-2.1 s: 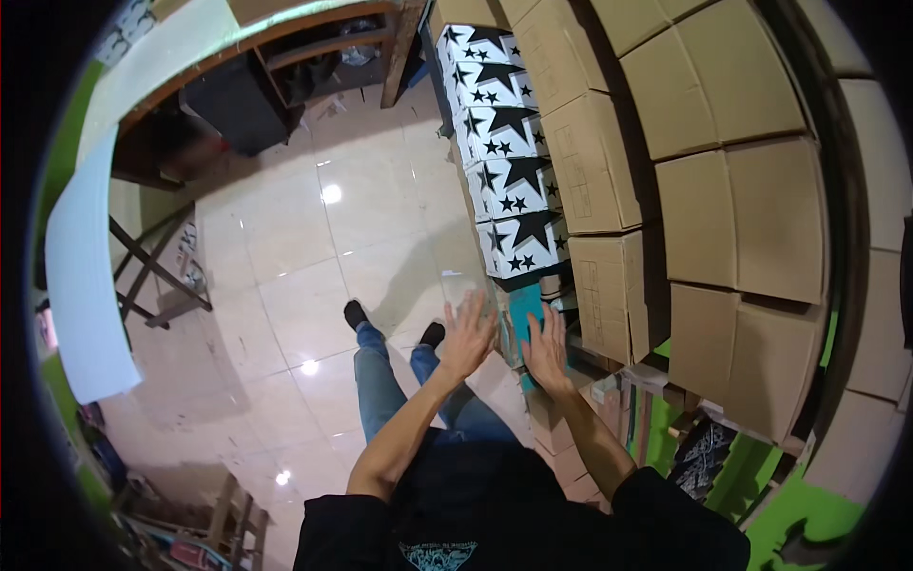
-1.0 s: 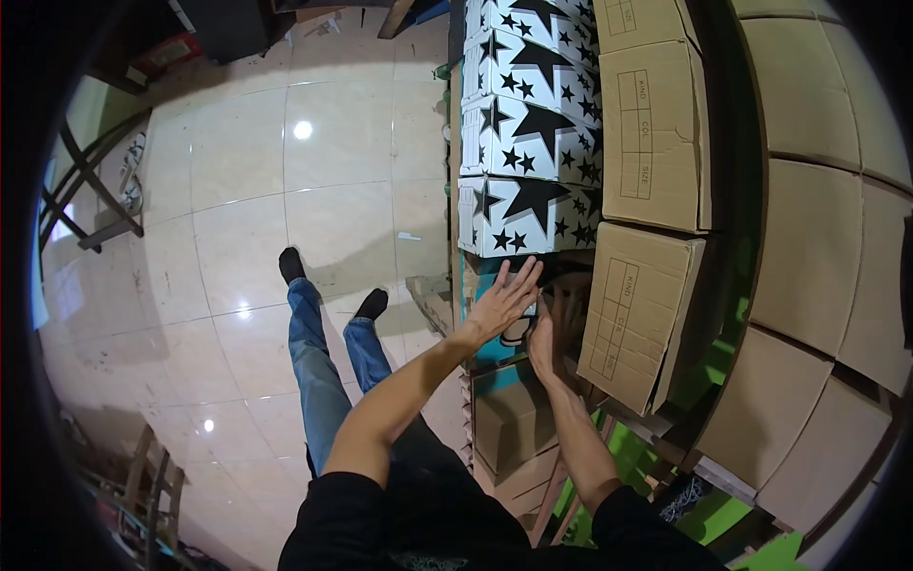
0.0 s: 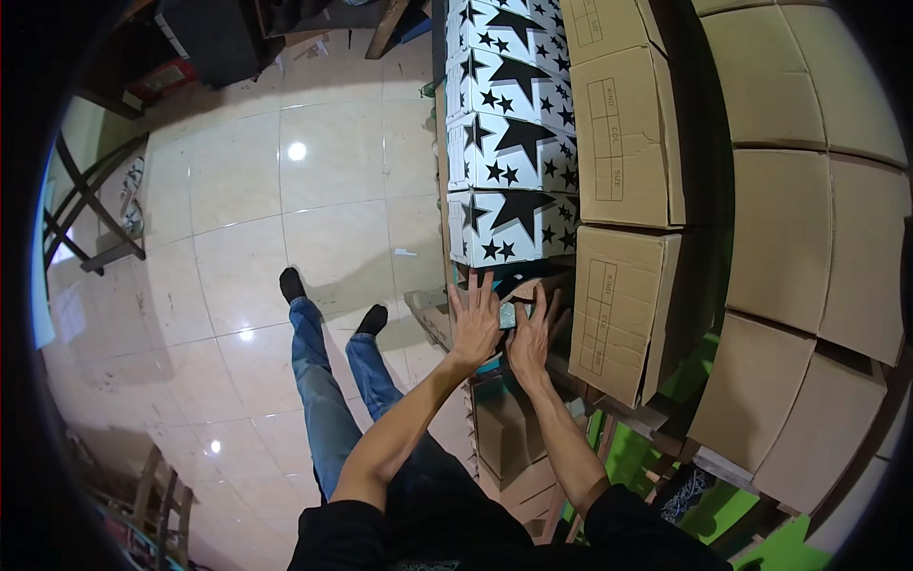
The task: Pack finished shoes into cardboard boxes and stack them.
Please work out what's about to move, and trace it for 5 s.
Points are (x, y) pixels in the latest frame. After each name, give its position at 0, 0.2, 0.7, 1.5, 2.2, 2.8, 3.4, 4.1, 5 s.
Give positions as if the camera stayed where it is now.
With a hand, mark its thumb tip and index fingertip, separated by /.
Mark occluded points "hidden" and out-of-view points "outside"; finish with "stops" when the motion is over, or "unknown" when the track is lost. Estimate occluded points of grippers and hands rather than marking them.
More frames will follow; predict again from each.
pair of glittery heeled mules: (514, 304) (510, 306) (470, 309) (503, 308) (268, 328) (166, 11) hidden outside outside
left hand: (498, 321)/(489, 292) (498, 331)/(489, 294) (451, 347)/(444, 301) (487, 341)/(480, 298) (260, 388)/(231, 331) unknown
right hand: (520, 327)/(517, 304) (519, 330)/(515, 307) (467, 338)/(465, 310) (503, 338)/(503, 307) (303, 377)/(267, 333) (232, 9)/outside unknown

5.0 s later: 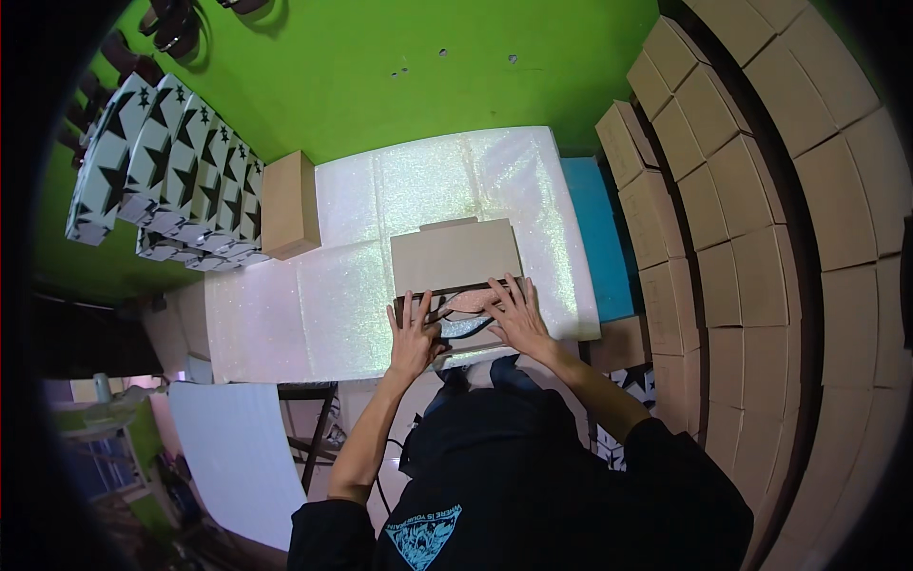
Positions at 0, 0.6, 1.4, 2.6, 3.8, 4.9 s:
brown cardboard shoe box: (458, 285) (459, 288) (460, 290) (463, 311) (464, 344) (524, 543)
left hand: (442, 347)/(439, 329) (410, 333)/(404, 314) (428, 316)/(397, 293) (377, 323)/(361, 302) (437, 393)/(443, 372) (497, 568)/(508, 567)
right hand: (492, 330)/(488, 303) (516, 306)/(522, 292) (501, 301)/(524, 274) (469, 334)/(478, 320) (481, 390)/(490, 366) (531, 567)/(542, 560)

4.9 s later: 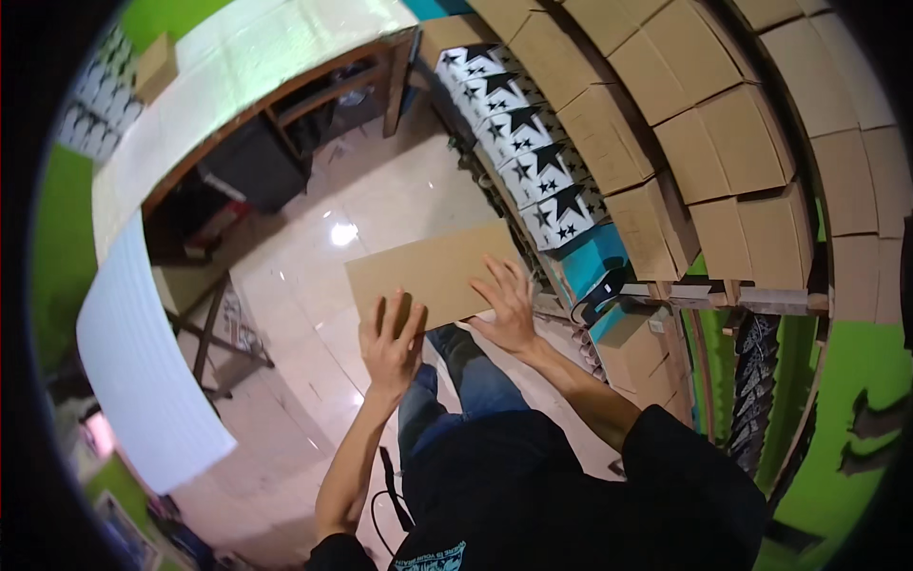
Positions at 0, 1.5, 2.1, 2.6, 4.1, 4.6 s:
brown cardboard shoe box: (435, 276) (555, 280) (562, 277) (557, 279) (571, 263) (571, 263)
left hand: (416, 332)/(420, 305) (550, 317)/(554, 300) (554, 315)/(562, 296) (554, 318)/(557, 298) (586, 342)/(584, 321) (585, 325)/(587, 307)
right hand: (470, 320)/(472, 285) (618, 238)/(619, 219) (626, 211)/(630, 198) (622, 253)/(625, 234) (585, 366)/(578, 355) (580, 359)/(576, 345)

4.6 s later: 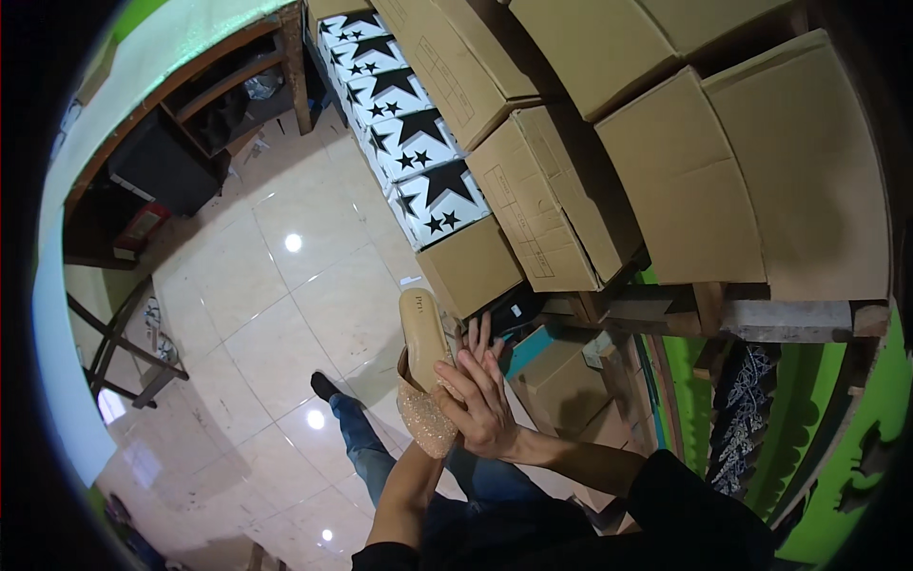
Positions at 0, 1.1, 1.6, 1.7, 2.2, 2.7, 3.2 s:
glittery beige heeled mule: (425, 374) (170, 239) hidden hidden outside (178, 7) (170, 6)
glittery heeled mule with black sole: (455, 350) (274, 352) (97, 132) (107, 89) (156, 29) (149, 27) (162, 15)
left hand: (495, 352)/(497, 328) (277, 388)/(286, 358) (114, 206)/(118, 173) (111, 164)/(117, 134) (151, 86)/(155, 69) (152, 76)/(152, 68) unknown
right hand: (446, 410)/(437, 389) (269, 264)/(257, 237) (156, 84)/(167, 66) (163, 49)/(173, 33) (165, 53)/(182, 43) (168, 64)/(176, 58) (116, 64)/(132, 56)

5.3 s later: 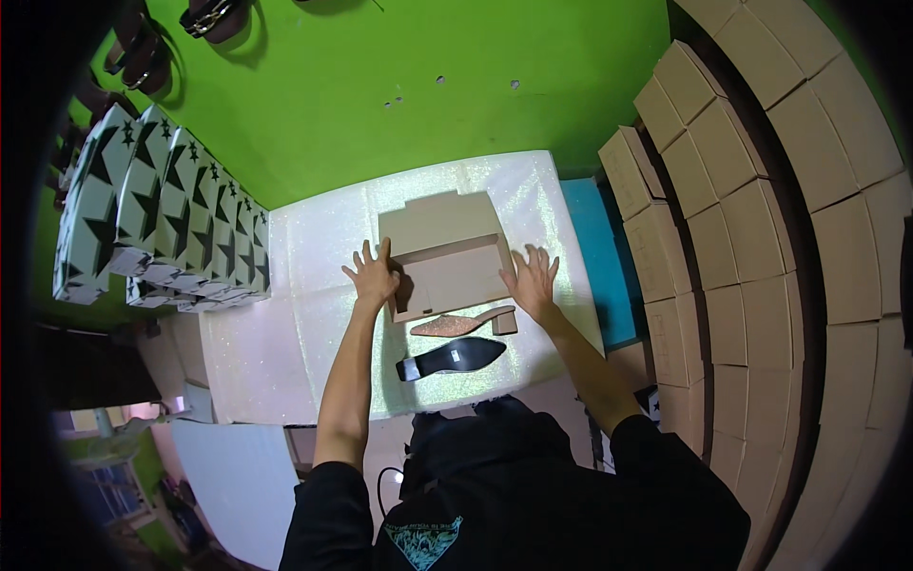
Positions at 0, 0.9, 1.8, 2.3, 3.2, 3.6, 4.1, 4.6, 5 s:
glittery beige heeled mule: (462, 323) (474, 322) (437, 256) (442, 269) stops
glittery heeled mule with black sole: (454, 357) (454, 357) (459, 354) (452, 372) (452, 334) (464, 321) (453, 287) (446, 283) (447, 283)
left hand: (395, 278)/(385, 238) (453, 339)/(459, 306) (428, 366)/(419, 348) (433, 401)/(418, 370) (424, 368)/(406, 333) (415, 364)/(415, 334) (419, 314)/(403, 272) (416, 305)/(403, 271) (431, 317)/(429, 299)
right hand: (507, 272)/(516, 257) (510, 322)/(508, 312) (473, 259)/(467, 249) (477, 383)/(479, 360) (490, 345)/(488, 310) (497, 334)/(488, 314) (489, 280)/(485, 266) (469, 281)/(474, 269) (464, 290)/(474, 279)

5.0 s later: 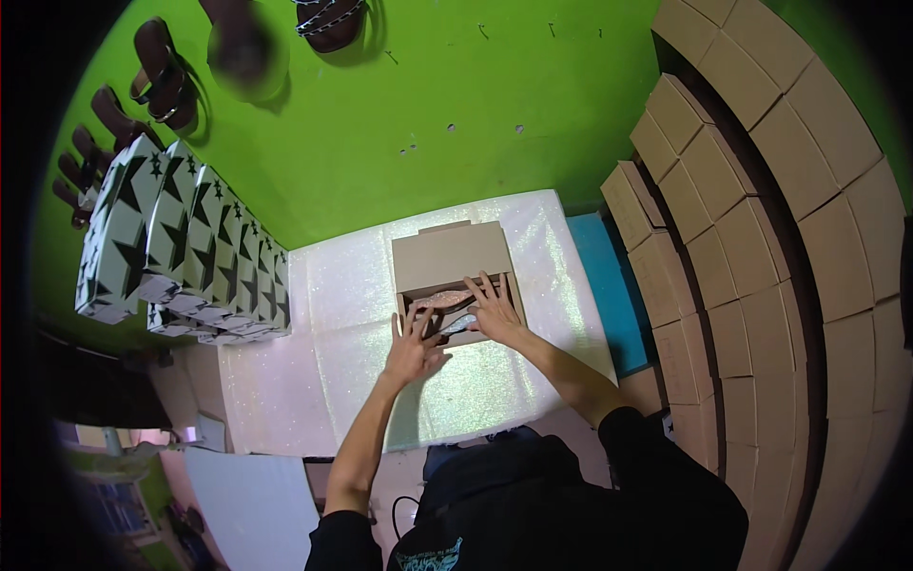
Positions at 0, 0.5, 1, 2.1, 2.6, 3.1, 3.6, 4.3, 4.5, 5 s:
brown cardboard shoe box: (455, 281) (455, 281) (488, 375) (502, 426) (498, 425) (506, 438) (560, 522) outside outside outside
glittery heeled mule with black sole: (455, 324) (470, 343) (495, 410) hidden hidden hidden hidden hidden hidden hidden
left hand: (442, 357)/(439, 340) (452, 378)/(453, 371) (456, 426)/(444, 400) (405, 425)/(381, 411) (483, 431)/(481, 408) (474, 436)/(473, 433) (479, 507)/(479, 507) outside outside outside
right hand: (472, 330)/(480, 318) (502, 359)/(506, 359) (536, 402)/(540, 377) (502, 422)/(506, 409) (517, 418)/(521, 382) (511, 428)/(519, 421) (521, 503)/(531, 500) outside outside outside

